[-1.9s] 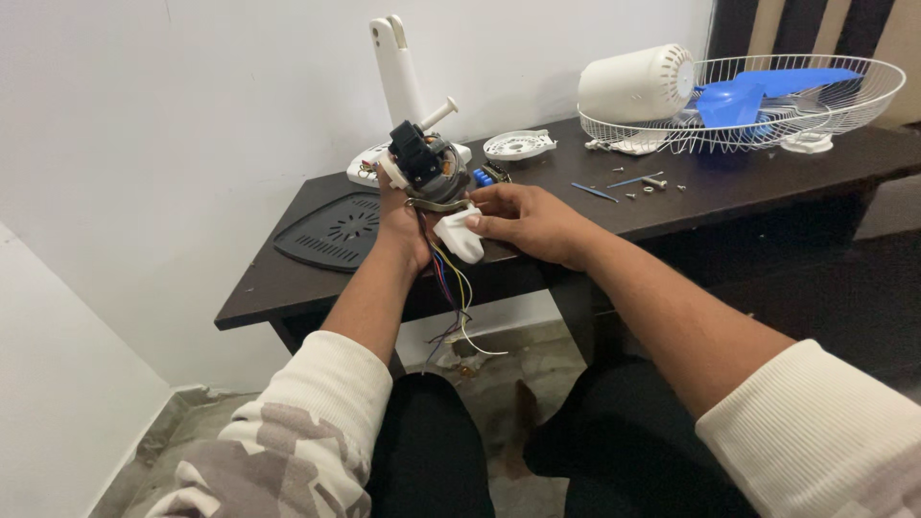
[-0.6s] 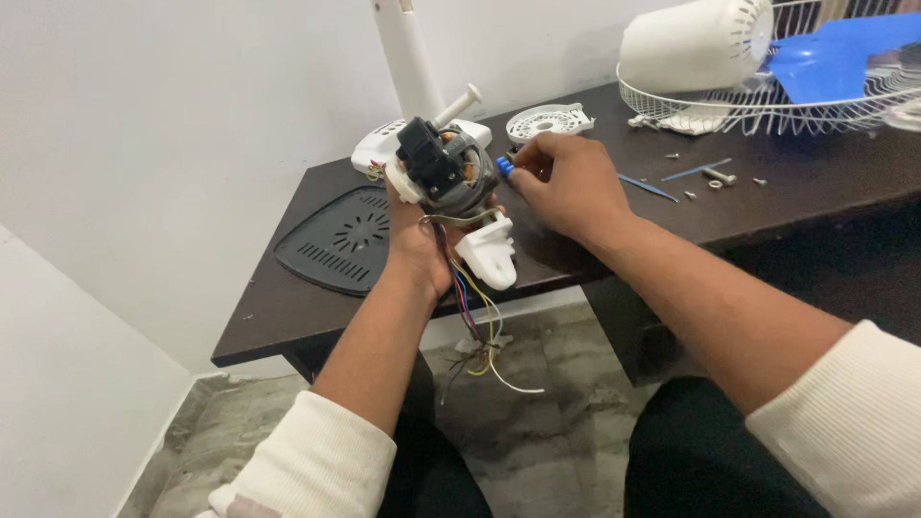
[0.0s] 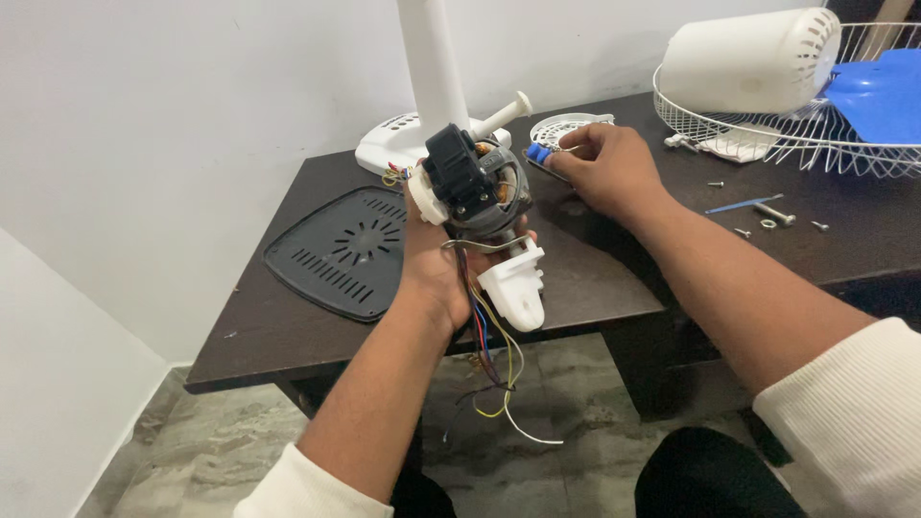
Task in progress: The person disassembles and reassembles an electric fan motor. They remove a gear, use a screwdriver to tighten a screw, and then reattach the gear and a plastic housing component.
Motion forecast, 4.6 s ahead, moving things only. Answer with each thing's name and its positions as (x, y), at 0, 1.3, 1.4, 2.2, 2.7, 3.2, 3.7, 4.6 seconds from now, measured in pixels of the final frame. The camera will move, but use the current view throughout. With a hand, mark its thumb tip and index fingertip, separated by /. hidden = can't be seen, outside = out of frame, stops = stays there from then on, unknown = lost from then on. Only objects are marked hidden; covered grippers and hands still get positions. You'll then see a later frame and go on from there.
switch block with blue buttons: (547, 158) (589, 150) (587, 150) (559, 163) (564, 154) (562, 154) (580, 152) (577, 156)
right hand: (552, 161)/(569, 150) (589, 113)/(582, 133) (584, 115)/(575, 136) (557, 158)/(540, 151) (567, 149)/(548, 142) (570, 138)/(550, 139) (580, 129)/(566, 135) (571, 153)/(565, 147)

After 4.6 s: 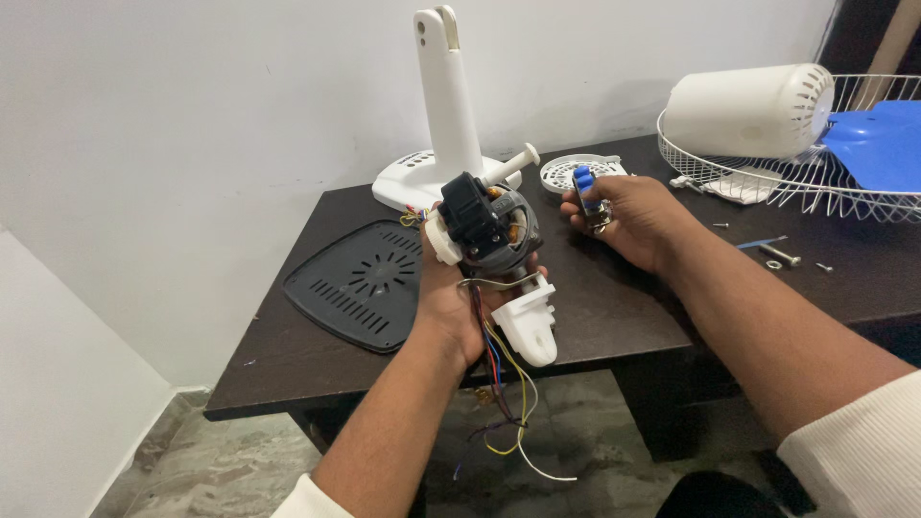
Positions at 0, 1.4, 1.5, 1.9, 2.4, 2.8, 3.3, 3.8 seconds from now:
switch block with blue buttons: (590, 197) (597, 196) (594, 195) (612, 193) (657, 212) stops
right hand: (585, 194)/(579, 188) (589, 164)/(585, 179) (583, 175)/(584, 186) (590, 200)/(615, 183) (619, 162)/(601, 157) (619, 152)/(601, 157) (575, 214)/(572, 201) (583, 212)/(593, 186)

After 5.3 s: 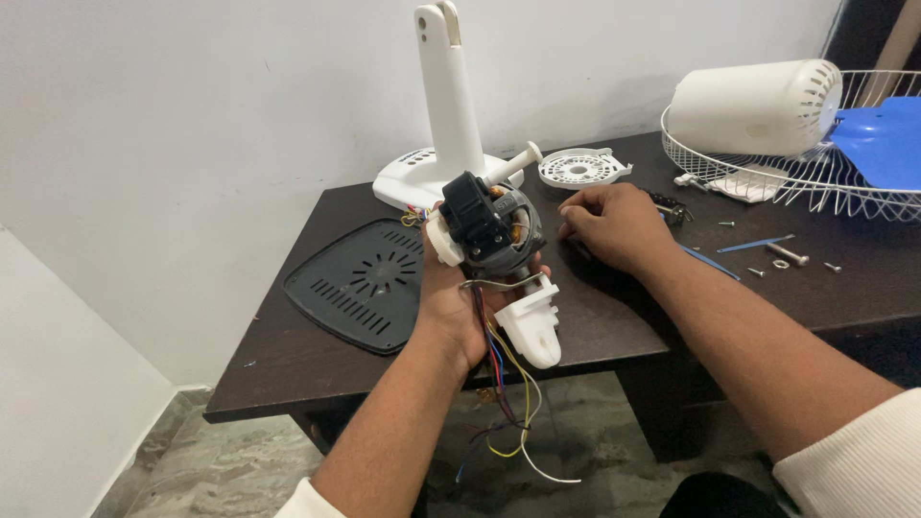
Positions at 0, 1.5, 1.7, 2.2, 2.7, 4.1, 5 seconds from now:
fan motor assembly with gearbox and wires: (488, 223) (490, 225) (490, 223) (492, 225) (492, 224) (590, 197) (582, 204)
left hand: (424, 212)/(514, 225) (428, 212)/(517, 223) (427, 211)/(518, 224) (438, 209)/(515, 221) (433, 211)/(518, 225) (547, 166)/(572, 201) (511, 188)/(552, 217)
right hand: (568, 213)/(564, 219) (586, 186)/(571, 221) (587, 197)/(572, 231) (582, 292)/(563, 257) (590, 302)/(574, 265) (585, 269)/(596, 286) (546, 198)/(582, 191)

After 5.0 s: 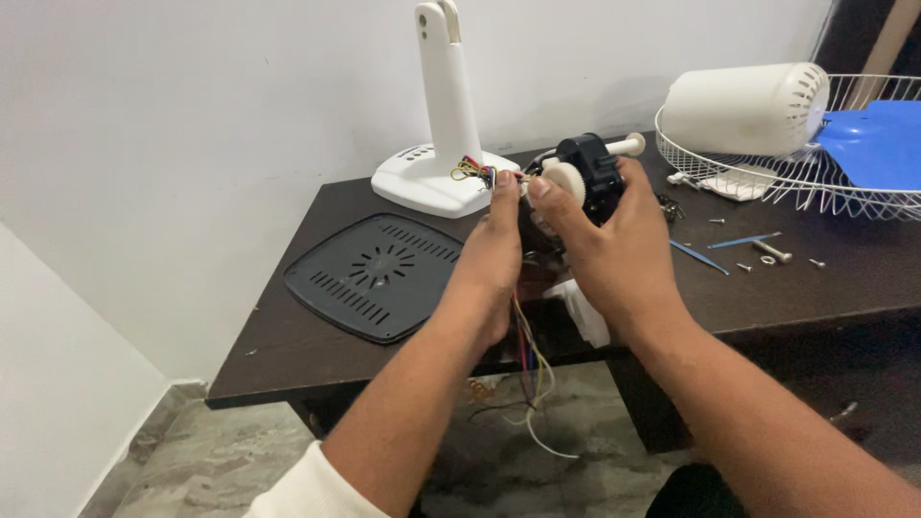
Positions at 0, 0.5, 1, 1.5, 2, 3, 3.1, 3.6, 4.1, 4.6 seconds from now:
fan motor assembly with gearbox and wires: (573, 190) (532, 200) (524, 219) (564, 181) (579, 178) (578, 179) stops
left hand: (503, 174)/(544, 204) (403, 151)/(397, 153) (446, 168)/(442, 109) (593, 159)/(561, 127) (631, 141)/(587, 170) (633, 168)/(576, 161) (638, 173)/(583, 159) (637, 157)/(581, 160) (638, 156)/(579, 168) (638, 138)/(576, 180)
right hand: (536, 183)/(572, 178) (495, 213)/(535, 181) (498, 257)/(552, 163) (570, 176)/(602, 111) (573, 240)/(643, 141) (556, 271)/(624, 193) (553, 270)/(621, 189) (716, 266)/(750, 237) (761, 292)/(762, 254) (763, 295)/(764, 257)

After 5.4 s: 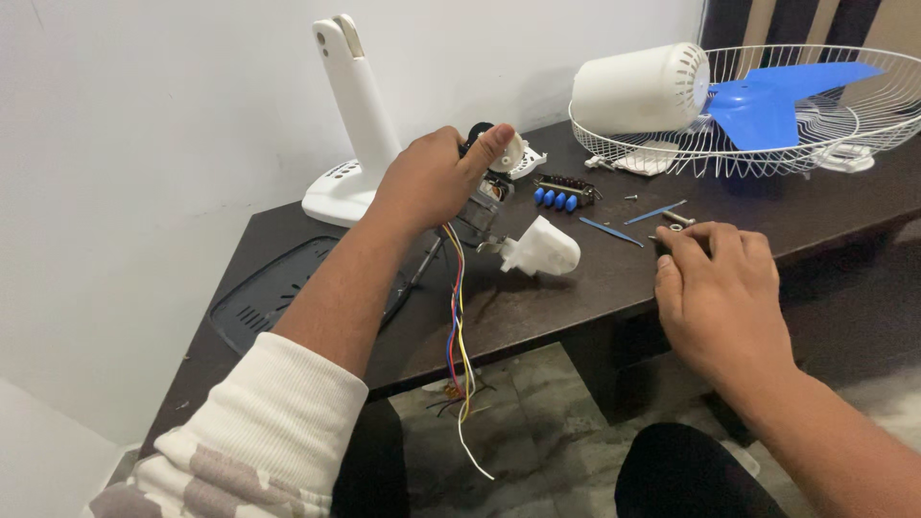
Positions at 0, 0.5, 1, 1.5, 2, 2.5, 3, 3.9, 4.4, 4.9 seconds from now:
fan motor assembly with gearbox and wires: (475, 187) (472, 185) (475, 200) (468, 189) (464, 204) (469, 245) (468, 261) (474, 260) (459, 248) (428, 253)
left hand: (510, 129)/(463, 181) (508, 143)/(455, 163) (507, 194)/(451, 178) (503, 182)/(441, 167) (506, 233)/(433, 181) (498, 288)/(451, 228) (498, 323)/(453, 249) (481, 229)/(476, 257) (490, 287)/(415, 213) (472, 286)/(380, 232)
right hand: (665, 265)/(666, 233) (662, 262)/(665, 224) (661, 262)/(661, 233) (661, 260)/(668, 216) (661, 259)/(669, 217) (659, 262)/(667, 220) (515, 195)/(522, 159) (517, 236)/(498, 209) (530, 257)/(489, 185) (506, 165)/(498, 135)

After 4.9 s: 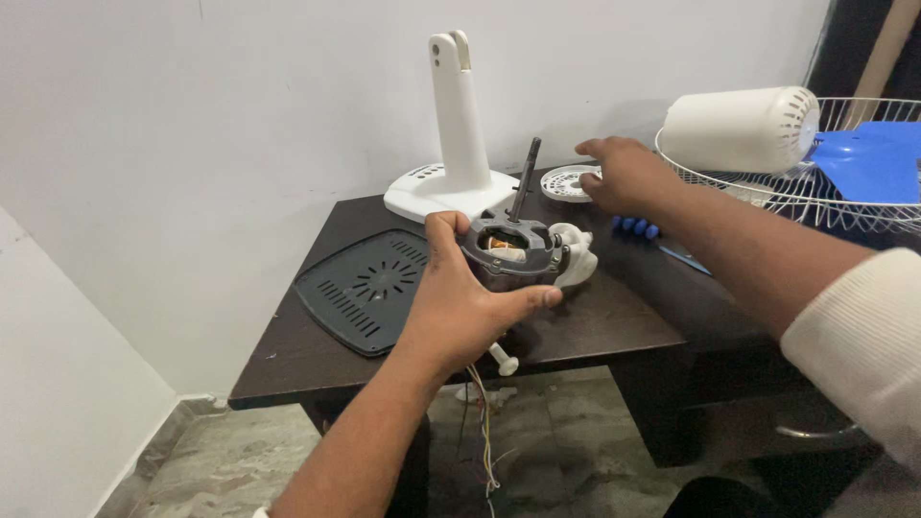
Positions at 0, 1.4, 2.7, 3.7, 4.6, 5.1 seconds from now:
fan motor assembly with gearbox and wires: (511, 255) (523, 257) (513, 278) (517, 299) (520, 293) (522, 291)
round white perforated motor cover: (576, 183) (541, 122) (519, 233) (516, 285) (522, 277) (522, 275)
left hand: (551, 294)/(467, 227) (558, 296)/(496, 223) (550, 311)/(535, 252) (529, 346)/(499, 269) (534, 353)/(486, 251) (532, 350)/(489, 260)
right hand: (587, 181)/(584, 150) (523, 80)/(508, 96) (510, 295)/(525, 190) (505, 382)/(533, 192) (509, 387)/(549, 172) (517, 379)/(547, 181)

